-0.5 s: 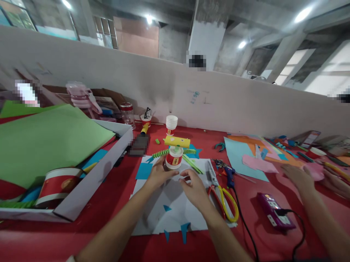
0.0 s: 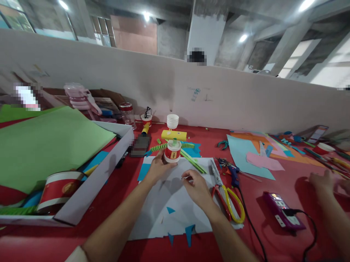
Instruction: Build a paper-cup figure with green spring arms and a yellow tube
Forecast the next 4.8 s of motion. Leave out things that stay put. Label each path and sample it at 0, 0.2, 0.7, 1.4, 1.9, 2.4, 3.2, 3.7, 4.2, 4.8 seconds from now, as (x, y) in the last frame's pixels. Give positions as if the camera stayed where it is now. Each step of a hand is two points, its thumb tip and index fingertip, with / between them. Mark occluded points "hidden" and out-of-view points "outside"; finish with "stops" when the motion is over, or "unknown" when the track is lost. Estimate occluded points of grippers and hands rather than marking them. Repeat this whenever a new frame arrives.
left hand: (177, 163)/(171, 150) (177, 163)/(171, 149) (177, 163)/(171, 149) (166, 170)/(159, 159) (167, 155)/(156, 144) (180, 160)/(167, 149) (178, 158)/(171, 150) (178, 159)/(170, 150) unknown
right hand: (185, 179)/(181, 179) (184, 180)/(181, 179) (185, 180)/(181, 179) (183, 178)/(180, 180) (185, 138)/(187, 131) (176, 137)/(174, 131) (178, 138)/(172, 132) (182, 131)/(178, 126) (217, 143)/(209, 148) (184, 229)/(176, 229)

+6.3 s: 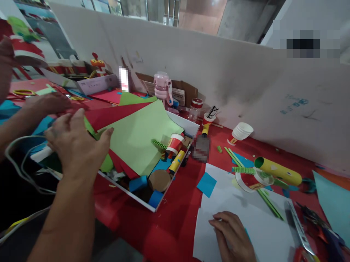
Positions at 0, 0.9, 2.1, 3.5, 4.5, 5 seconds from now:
light green paper sheet: (143, 136) hidden (127, 135) (124, 137) stops
stack of green and red paper sheets: (118, 115) hidden (109, 103) (112, 110) stops
gray pen: hidden hidden hidden hidden outside (278, 253)
right hand: (220, 226)/(209, 223) (179, 176)/(172, 175) (189, 206)/(180, 204) (187, 216)/(181, 213) outside (277, 259)/(266, 241)

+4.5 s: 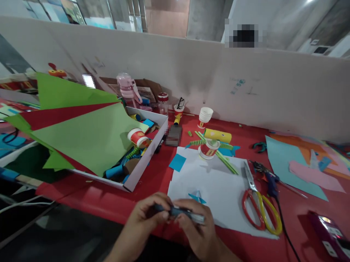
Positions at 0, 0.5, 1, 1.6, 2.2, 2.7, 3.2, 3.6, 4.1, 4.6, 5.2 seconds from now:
light green paper sheet: (90, 137) (90, 137) (90, 137) (90, 137) (90, 137) (98, 137) (95, 136) (93, 134) hidden hidden (161, 212)
gray pen: (183, 214) (224, 191) (223, 191) (224, 192) (220, 188) (220, 188) (220, 189) (220, 189) (220, 190) (223, 193) (223, 193)
left hand: (167, 206)/(167, 202) (193, 203)/(207, 201) (191, 202)/(200, 198) (188, 205)/(199, 207) (81, 141)/(37, 127) (84, 135)/(55, 132) unknown
right hand: (181, 216)/(177, 201) (223, 195)/(218, 187) (222, 199)/(218, 188) (222, 199)/(217, 188) (220, 199)/(216, 191) (220, 199)/(216, 191) (220, 199)/(216, 191) (221, 199)/(216, 191) (221, 199)/(216, 191) (222, 208)/(221, 191) (215, 245)/(208, 222)

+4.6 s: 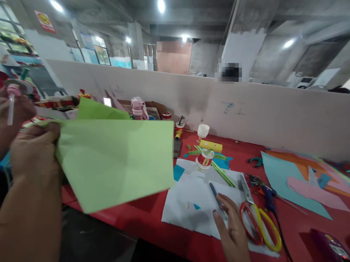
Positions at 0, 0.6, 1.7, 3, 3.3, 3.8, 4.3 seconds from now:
light green paper sheet: hidden (158, 215) (169, 229) (180, 218) stops
right hand: (215, 212)/(215, 197) (209, 251)/(205, 232) (224, 206)/(219, 197) (254, 223)/(254, 213) (254, 223)/(253, 214) (255, 219)/(252, 208) (257, 222)/(261, 205)

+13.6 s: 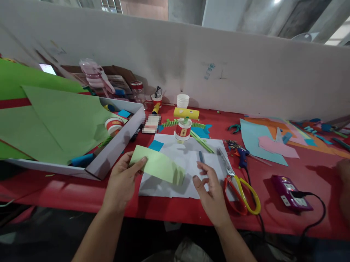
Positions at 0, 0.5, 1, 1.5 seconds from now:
light green paper strip: (159, 165) (165, 200) (159, 187) (161, 174)
left hand: (150, 158)/(143, 153) (150, 166)/(148, 157) (168, 183)/(166, 173) (169, 175)/(170, 169)
right hand: (193, 176)/(195, 164) (172, 204)/(175, 213) (180, 205)/(171, 200) (176, 190)/(178, 197)

